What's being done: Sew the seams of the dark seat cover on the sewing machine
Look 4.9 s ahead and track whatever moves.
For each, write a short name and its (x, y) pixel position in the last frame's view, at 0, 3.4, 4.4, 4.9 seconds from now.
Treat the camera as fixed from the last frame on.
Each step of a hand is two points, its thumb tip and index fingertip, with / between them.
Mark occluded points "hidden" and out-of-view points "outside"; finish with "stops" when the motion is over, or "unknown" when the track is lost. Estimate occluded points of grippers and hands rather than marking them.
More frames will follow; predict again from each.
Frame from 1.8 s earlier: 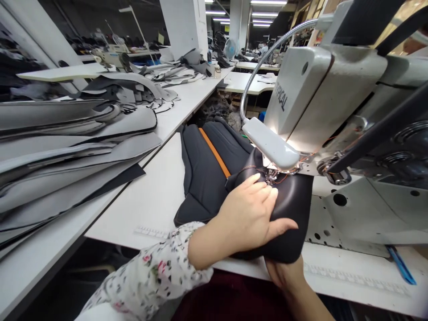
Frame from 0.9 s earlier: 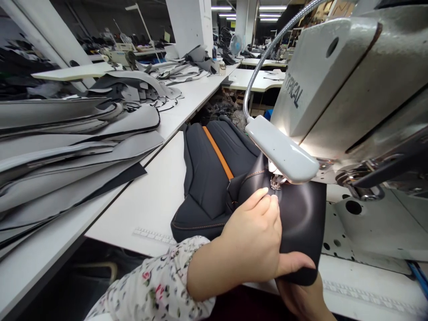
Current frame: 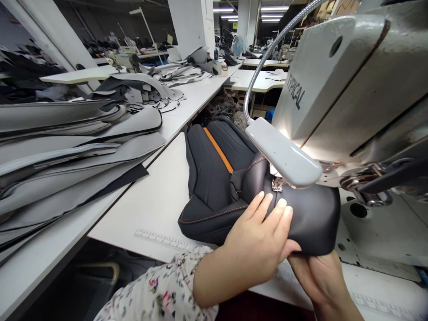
dark seat cover with orange stripe: (242, 185) (239, 183) (237, 178) (236, 175)
left hand: (301, 251)/(291, 210) (274, 230)/(286, 218) (279, 212)/(290, 210) (278, 207)/(291, 204)

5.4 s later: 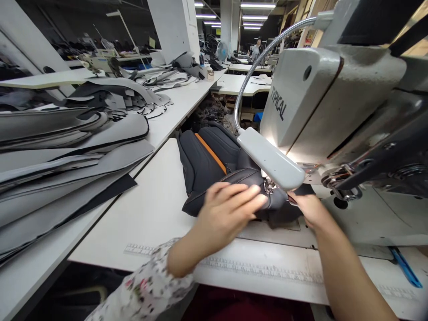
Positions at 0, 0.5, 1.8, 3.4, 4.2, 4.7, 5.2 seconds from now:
dark seat cover with orange stripe: (229, 174) (229, 184) (227, 192) (220, 189) (247, 197) (223, 180) (233, 199)
left hand: (248, 210)/(260, 197) (213, 215)/(206, 226) (291, 261)/(265, 221) (269, 232)/(267, 225) (282, 252)/(277, 248) (279, 242)/(263, 222) outside/(266, 263)
right hand: (288, 189)/(286, 187) (250, 229)/(242, 228) (293, 276)/(276, 245) (298, 202)/(288, 193) (297, 231)/(283, 206) unknown

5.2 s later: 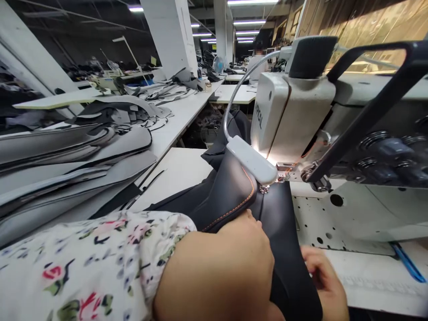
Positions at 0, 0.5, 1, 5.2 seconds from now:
dark seat cover with orange stripe: (231, 201) (229, 204) (222, 188) (205, 201)
left hand: outside/(263, 258) outside/(269, 239) (279, 275)/(265, 211) (257, 240)/(269, 229)
right hand: (295, 265)/(306, 265) (309, 250)/(284, 233) (302, 225)/(283, 212) (296, 271)/(282, 248)

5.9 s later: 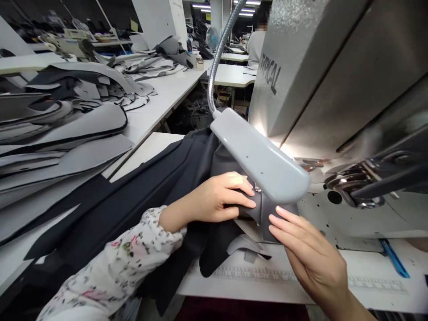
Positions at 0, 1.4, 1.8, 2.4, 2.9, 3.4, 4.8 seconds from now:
dark seat cover with orange stripe: (174, 187) hidden (223, 148) (223, 148) hidden hidden hidden
gray-backed dark seat cover with orange stripe: hidden hidden hidden hidden (16, 290) outside (166, 233)
left hand: (242, 204)/(254, 209) (86, 146)/(85, 130) outside unknown

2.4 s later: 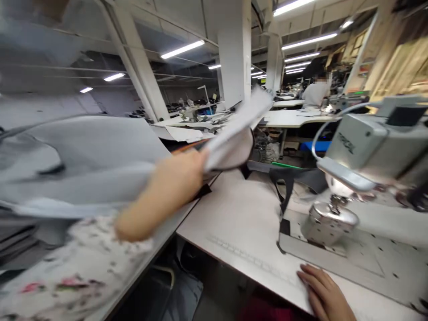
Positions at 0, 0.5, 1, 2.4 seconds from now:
gray-backed dark seat cover with orange stripe: (114, 165) (209, 223) (251, 242) (277, 215)
left hand: (200, 172)/(202, 163) (256, 265)/(252, 250) outside (339, 223)/(345, 219)

